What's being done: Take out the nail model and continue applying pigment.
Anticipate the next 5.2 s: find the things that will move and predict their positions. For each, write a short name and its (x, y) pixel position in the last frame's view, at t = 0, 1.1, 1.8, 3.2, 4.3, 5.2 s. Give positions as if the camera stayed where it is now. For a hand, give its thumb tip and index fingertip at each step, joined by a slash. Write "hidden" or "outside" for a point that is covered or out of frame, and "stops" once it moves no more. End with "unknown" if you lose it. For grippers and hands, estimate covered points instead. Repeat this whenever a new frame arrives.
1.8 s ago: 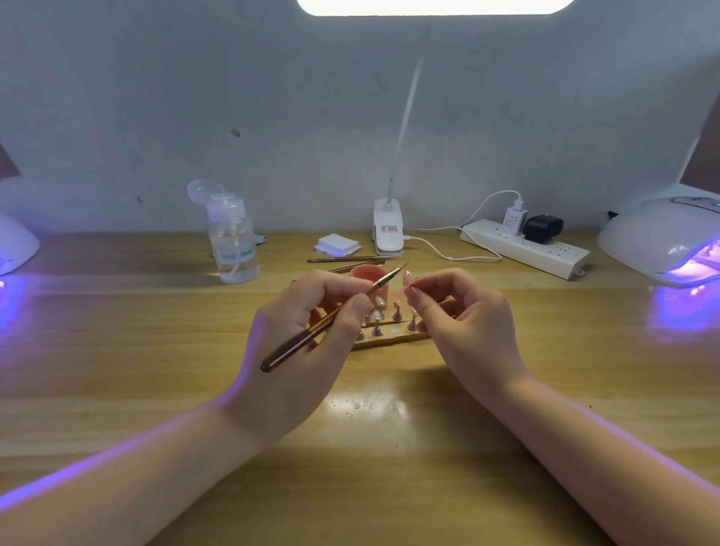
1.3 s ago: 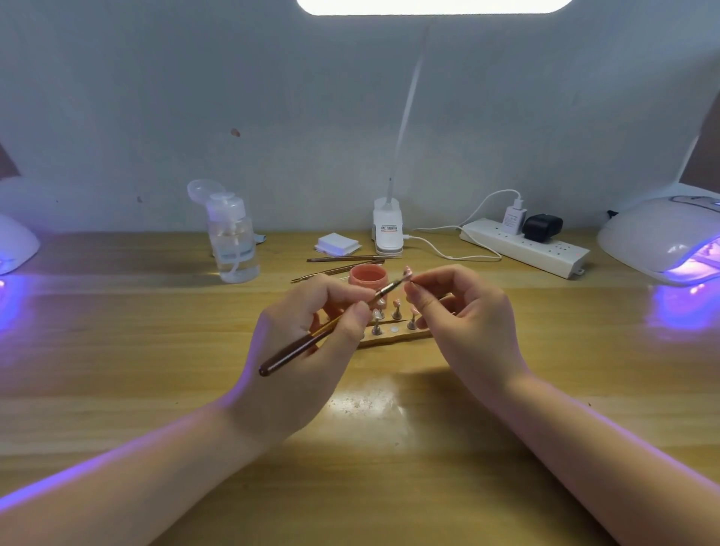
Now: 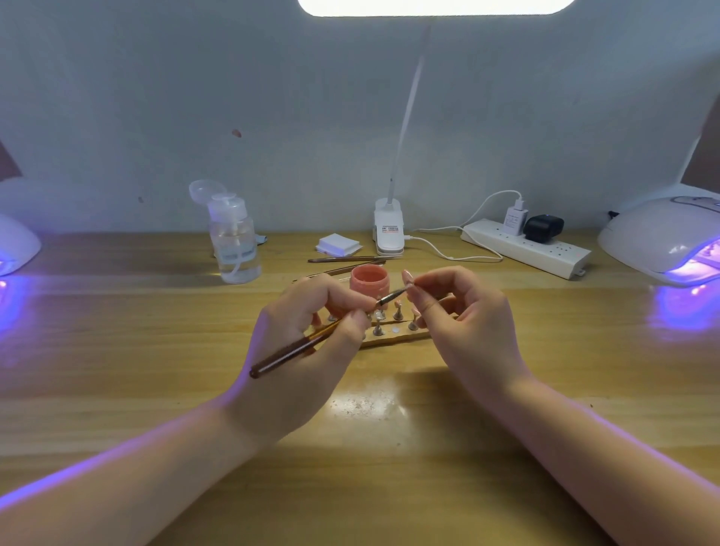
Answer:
left hand: (367, 309)/(380, 307) (364, 305)/(378, 297) (363, 304)/(378, 296) (365, 304)/(377, 303) (368, 306)/(383, 296) (352, 302)/(363, 302)

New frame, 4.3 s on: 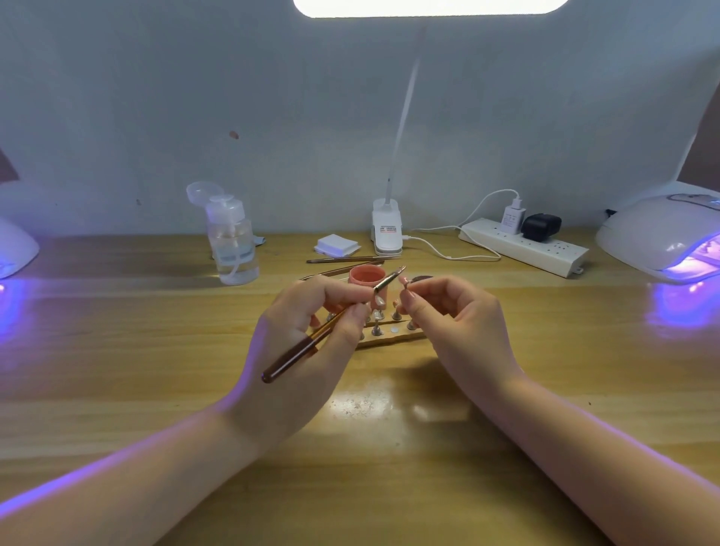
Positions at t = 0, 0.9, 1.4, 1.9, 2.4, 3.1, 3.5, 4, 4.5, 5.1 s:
brown-handled nail brush: (334, 322) (318, 321) (319, 322) (301, 307) (313, 311) (321, 312) (322, 313) (309, 269) (350, 221) (335, 222)
nail tip on metal stand: (405, 287) (402, 288) (400, 290) (408, 293) (396, 312) hidden hidden hidden hidden hidden
nail tip on metal stand: (377, 325) (377, 325) (377, 325) (377, 325) (377, 325) (379, 322) (378, 323) (380, 323) (386, 322) (387, 309)
left hand: (366, 306)/(380, 296) (350, 302)/(361, 302) (346, 307)/(364, 307) (317, 292)/(331, 290) (333, 298)/(346, 293) (339, 301)/(354, 296) (340, 303)/(354, 298) (328, 255)/(336, 265) (353, 228)/(352, 235) (345, 226)/(347, 231)
right hand: (401, 293)/(403, 292) (399, 295)/(401, 293) (398, 299)/(400, 293) (408, 301)/(404, 295) (397, 316)/(395, 323) (380, 322)/(387, 326) (381, 321)/(380, 323) (387, 329)/(384, 329) (389, 333)/(388, 325) (386, 326)/(383, 322)

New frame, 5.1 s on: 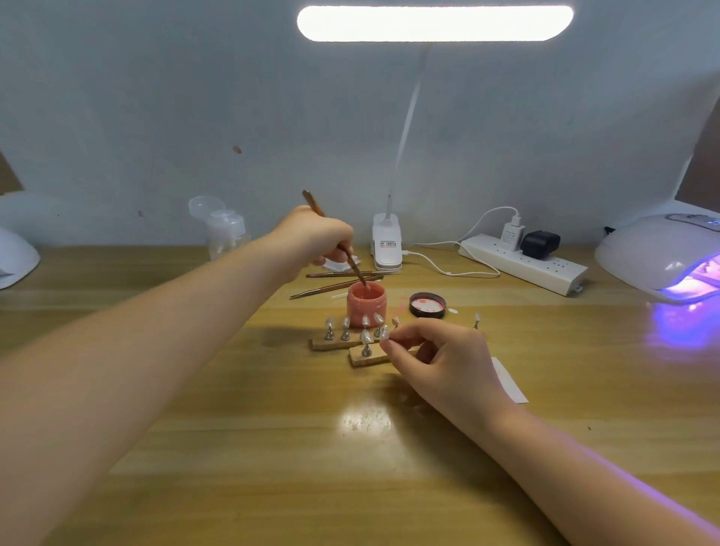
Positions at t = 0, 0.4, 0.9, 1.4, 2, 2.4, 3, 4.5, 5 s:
brown-handled nail brush: (335, 239) (305, 245) (289, 247) (334, 336) (322, 360) (323, 360) (330, 339) (325, 345) (330, 353)
nail tip on metal stand: (385, 337) (385, 336) (396, 313) (406, 300) (407, 304) (406, 304) (402, 307) stops
left hand: (345, 243)/(347, 248) (316, 253)/(324, 260) (305, 232)/(320, 240) (367, 321)/(378, 303) (361, 336)/(371, 336) (362, 335)/(372, 338) (365, 322)/(372, 314) (363, 323)/(371, 320) (367, 333)/(374, 332)
right hand: (384, 345)/(382, 341) (387, 344)/(383, 341) (396, 321)/(392, 316) (409, 306)/(408, 296) (407, 309)/(402, 296) (406, 308)/(403, 297) (402, 312)/(395, 298) (412, 313)/(406, 298) (411, 317)/(405, 301)

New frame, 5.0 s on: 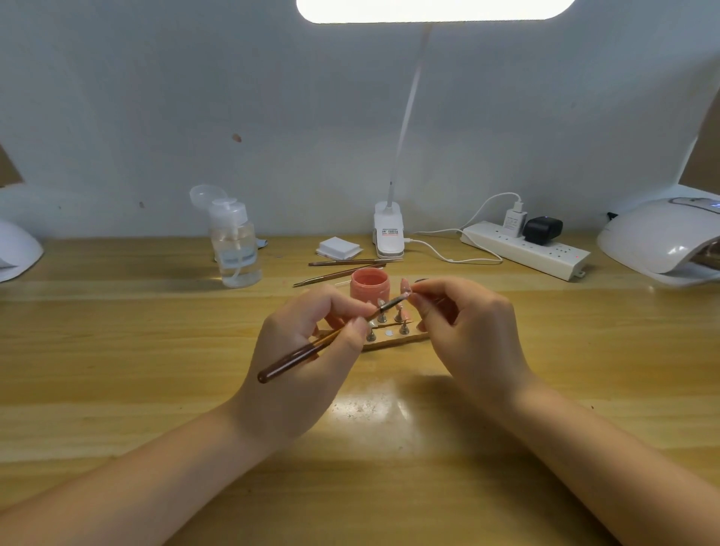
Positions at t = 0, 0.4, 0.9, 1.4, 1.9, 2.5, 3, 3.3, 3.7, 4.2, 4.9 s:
brown-handled nail brush: (335, 334) (323, 330) (325, 318) (325, 332) (322, 286) (358, 245) (295, 242) (299, 244) (288, 251) (337, 327) (336, 342)
nail tip on metal stand: (406, 290) (406, 289) (406, 288) (408, 290) (404, 300) (393, 313) (392, 313) (393, 312) (395, 307) (406, 290) (409, 289)
left hand: (372, 314)/(379, 314) (357, 306)/(369, 307) (360, 299)/(365, 291) (356, 311)/(370, 307) (347, 272)/(357, 283) (366, 253)/(362, 252) (301, 247)/(311, 255) (308, 249)/(319, 254) (306, 240)/(321, 244) (367, 306)/(379, 289) (364, 317)/(375, 312)
right hand: (414, 300)/(408, 285) (409, 300)/(401, 288) (406, 300)/(404, 286) (406, 302)/(403, 287) (403, 309)/(398, 301) (395, 320)/(393, 320) (393, 321)/(391, 318) (392, 320)/(391, 319) (397, 314)/(394, 309) (410, 298)/(407, 287) (410, 300)/(406, 289)

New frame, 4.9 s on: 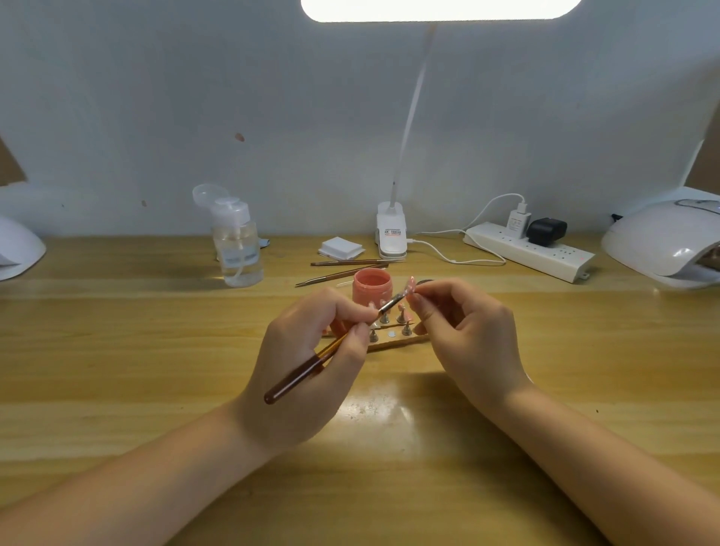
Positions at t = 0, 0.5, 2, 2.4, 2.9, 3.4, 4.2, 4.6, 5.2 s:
brown-handled nail brush: (339, 343) (338, 337) (333, 319) (330, 324) (323, 329) (338, 321) (327, 332) (327, 318) (322, 321)
left hand: (367, 318)/(378, 314) (368, 312)/(381, 307) (364, 303)/(374, 297) (356, 307)/(373, 305) (355, 310)/(368, 307) (371, 310)/(381, 303) (361, 310)/(373, 308) (355, 301)/(369, 300) (355, 303)/(365, 302)

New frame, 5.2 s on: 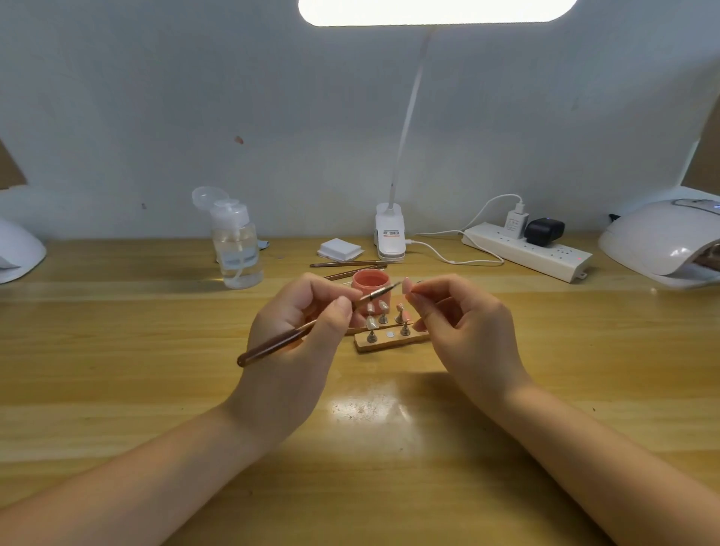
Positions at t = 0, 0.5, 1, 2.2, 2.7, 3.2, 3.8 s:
brown-handled nail brush: (321, 322) (335, 329) (325, 323) (316, 322) (331, 307) (329, 311) (334, 314)
nail tip on metal stand: (407, 290) (405, 291) (406, 290) (410, 292) (401, 311) (400, 323) hidden
left hand: (353, 304)/(363, 303) (372, 317)/(379, 310) (360, 304)/(371, 301) (340, 303)/(359, 305) (348, 295)/(362, 290) (348, 300)/(360, 294) (353, 306)/(362, 298)
right hand: (411, 301)/(407, 293) (410, 303)/(408, 291) (409, 303)/(407, 293) (409, 304)/(406, 293) (400, 318)/(399, 318) (397, 320)/(396, 322) (379, 331)/(384, 332)

